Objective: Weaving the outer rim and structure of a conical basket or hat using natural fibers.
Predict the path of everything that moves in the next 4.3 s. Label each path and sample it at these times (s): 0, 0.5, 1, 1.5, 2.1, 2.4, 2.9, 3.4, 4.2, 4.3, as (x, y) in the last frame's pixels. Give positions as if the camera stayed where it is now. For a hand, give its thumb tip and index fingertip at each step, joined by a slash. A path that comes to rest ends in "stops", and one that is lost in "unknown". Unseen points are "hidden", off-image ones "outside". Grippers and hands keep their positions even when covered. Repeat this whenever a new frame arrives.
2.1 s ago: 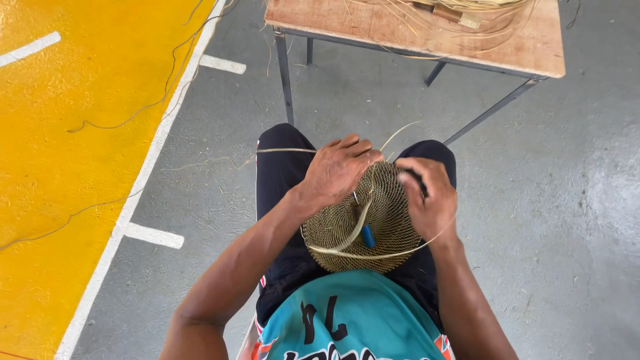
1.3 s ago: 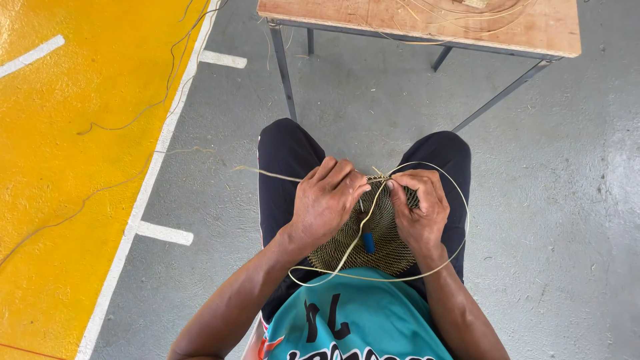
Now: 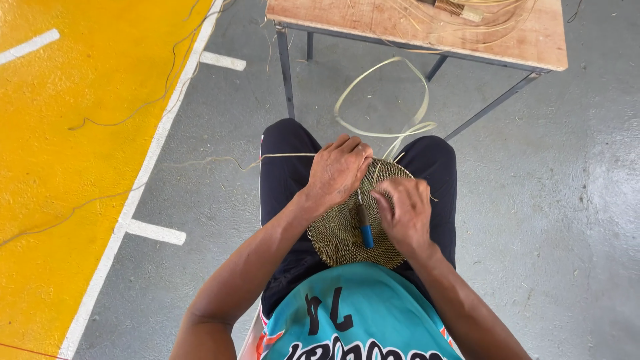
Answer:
pale looping weaving strand: (398, 59) (361, 206) (368, 130) (395, 146) (398, 140) (399, 140) (401, 142) (410, 129) (443, 122) (440, 154)
right hand: (371, 192)/(380, 184) outside/(326, 353) (378, 135)/(377, 127) (376, 179)/(375, 171) (394, 150)/(394, 150) (395, 149)/(394, 149) (388, 156)/(388, 157) (410, 165)/(413, 155) (397, 163)/(393, 163) (418, 159)/(406, 161)

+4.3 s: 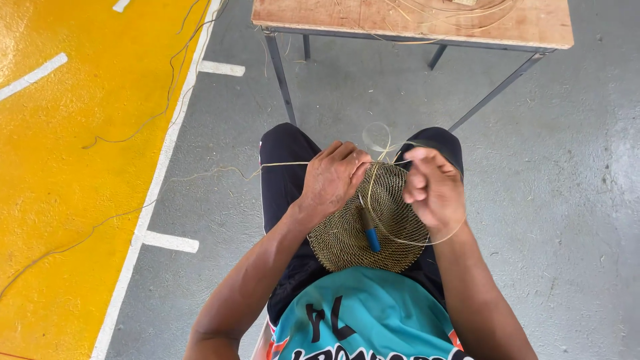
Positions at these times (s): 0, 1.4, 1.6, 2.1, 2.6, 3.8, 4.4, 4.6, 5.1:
pale looping weaving strand: (440, 150) (429, 130) (424, 131) (428, 101) (448, 100) (417, 116) (422, 103) (373, 158) (523, 138)
long trailing fiber strand: (170, 180) (176, 173) (174, 166) (169, 171) (169, 174) (172, 183) (172, 177) stops
left hand: (367, 165)/(363, 162) (370, 168)/(366, 165) (371, 169)/(367, 164) (372, 170)/(384, 155) (366, 164)/(378, 149) (373, 167)/(370, 155) (371, 164)/(364, 164) (364, 160)/(357, 162) (369, 157)/(365, 154)
right hand: (417, 157)/(406, 159) (388, 176)/(393, 166) (381, 181)/(385, 174) (389, 146)/(390, 143) (373, 192)/(366, 192) (403, 183)/(405, 175) (375, 193)/(373, 187) (340, 296)/(342, 288) (416, 168)/(418, 156)

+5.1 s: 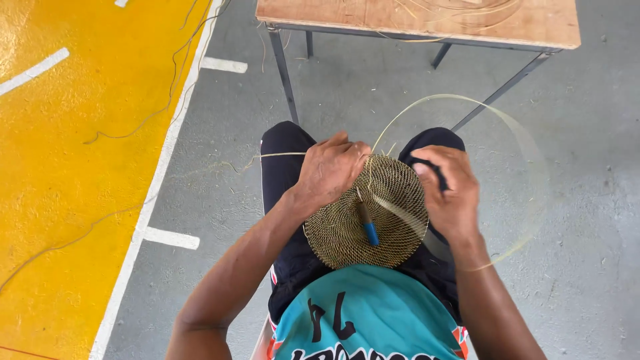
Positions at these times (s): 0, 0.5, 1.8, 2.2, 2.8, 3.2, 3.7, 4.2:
pale looping weaving strand: (520, 135) (438, 275) (421, 271) (357, 53) (391, 124) (400, 114) (392, 124) (393, 126)
left hand: (367, 156)/(363, 153) (355, 174)/(347, 167) (355, 165)/(353, 161) (351, 163)/(354, 159) (353, 171)/(352, 157) (361, 168)/(355, 165) stops
right hand: (413, 166)/(415, 153) (381, 171)/(383, 164) (380, 191)/(383, 186) (364, 166)/(367, 163) (350, 167)/(346, 153) (370, 155)/(366, 143) (375, 147)/(378, 143) (369, 157)/(365, 160)

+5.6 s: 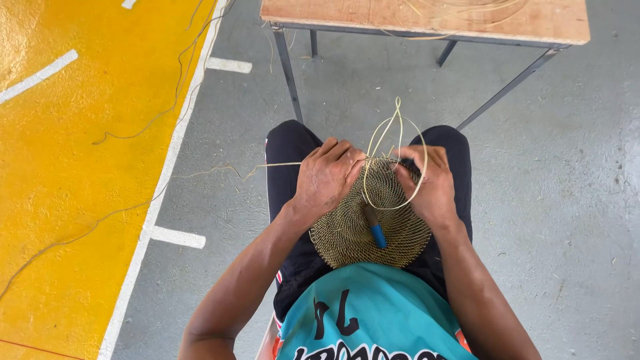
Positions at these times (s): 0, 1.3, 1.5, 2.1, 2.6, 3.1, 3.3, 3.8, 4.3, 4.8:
pale looping weaving strand: (398, 115) (389, 114) (390, 112) (350, 245) (405, 270) (336, 126) (351, 186) (372, 123) (368, 126) (402, 190)
long trailing fiber strand: (176, 177) (172, 176) (172, 172) (173, 169) (176, 185) (172, 186) (171, 184) (166, 181) (167, 188) (172, 184)
left hand: (363, 164)/(358, 158) (362, 162)/(357, 158) (362, 159)/(356, 157) (359, 156)/(351, 160) (353, 156)/(355, 151) (350, 156)/(351, 152) (350, 154)/(351, 151) (352, 160)/(350, 153) stops
right hand: (396, 166)/(402, 148) (363, 183)/(367, 170) (366, 210)/(359, 208) (329, 326)/(313, 309) (396, 183)/(389, 173) (358, 160)/(361, 157) (355, 242)/(345, 245) (297, 158)/(284, 151) (368, 136)/(369, 130) (368, 139)/(369, 136)

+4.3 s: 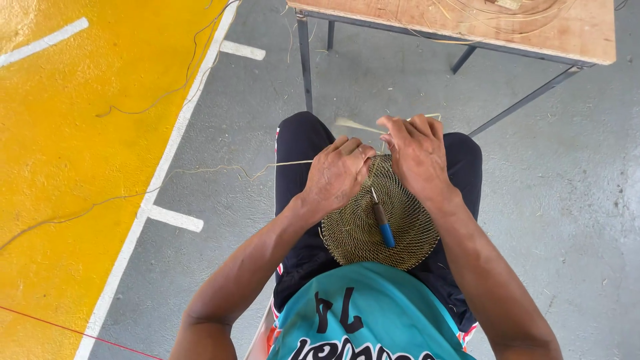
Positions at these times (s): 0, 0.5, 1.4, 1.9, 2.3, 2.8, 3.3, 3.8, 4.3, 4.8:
pale looping weaving strand: (385, 127) (414, 194) (399, 159) (400, 132) (424, 93) (380, 249) (451, 289) (473, 275) (465, 273) (467, 269)
long trailing fiber strand: (178, 171) (184, 168) (183, 169) (183, 168) (183, 169) (183, 172) (173, 147) (184, 146) (191, 109) (188, 170)
left hand: (368, 161)/(366, 157) (370, 161)/(369, 151) (370, 163)/(368, 157) (372, 160)/(368, 154) (367, 158)/(362, 156) (356, 154)/(351, 157) (385, 163)/(379, 157) (382, 176)/(367, 169) (393, 165)/(376, 151) (395, 173)/(375, 168)
right hand: (384, 137)/(386, 131) (385, 140)/(386, 138) (379, 145)/(377, 148) (372, 190)/(369, 184) (356, 205)/(359, 184) outside/(344, 352) (395, 169)/(398, 154) (407, 183)/(409, 176) (410, 181)/(406, 173) (411, 175)/(408, 168)

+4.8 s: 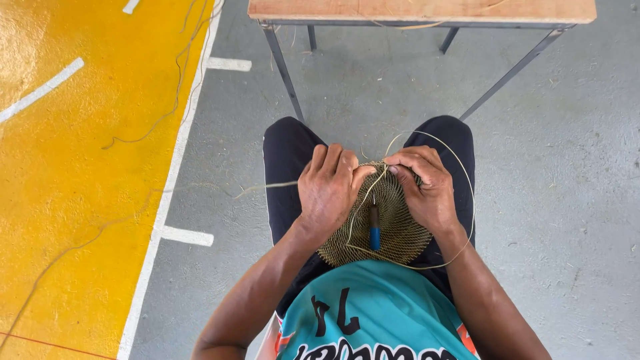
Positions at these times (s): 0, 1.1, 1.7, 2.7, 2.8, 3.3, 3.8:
pale looping weaving strand: (455, 258) (440, 242) (439, 237) (396, 82) (379, 127) (335, 80) (375, 132)
long trailing fiber strand: (165, 190) (180, 201) (173, 193) (169, 187) (171, 188) (171, 192) (170, 196)
left hand: (374, 168)/(352, 165) (365, 162)/(359, 156) (367, 160)/(365, 153) (362, 160)/(377, 142) (365, 161)/(381, 140) (362, 158)/(359, 154) (360, 158)/(357, 153)
right hand: (391, 168)/(386, 161) (381, 172)/(390, 152) (384, 166)/(384, 153) (400, 154)/(401, 147) (386, 163)/(384, 157) (372, 165)/(374, 157) (306, 275)/(300, 280)

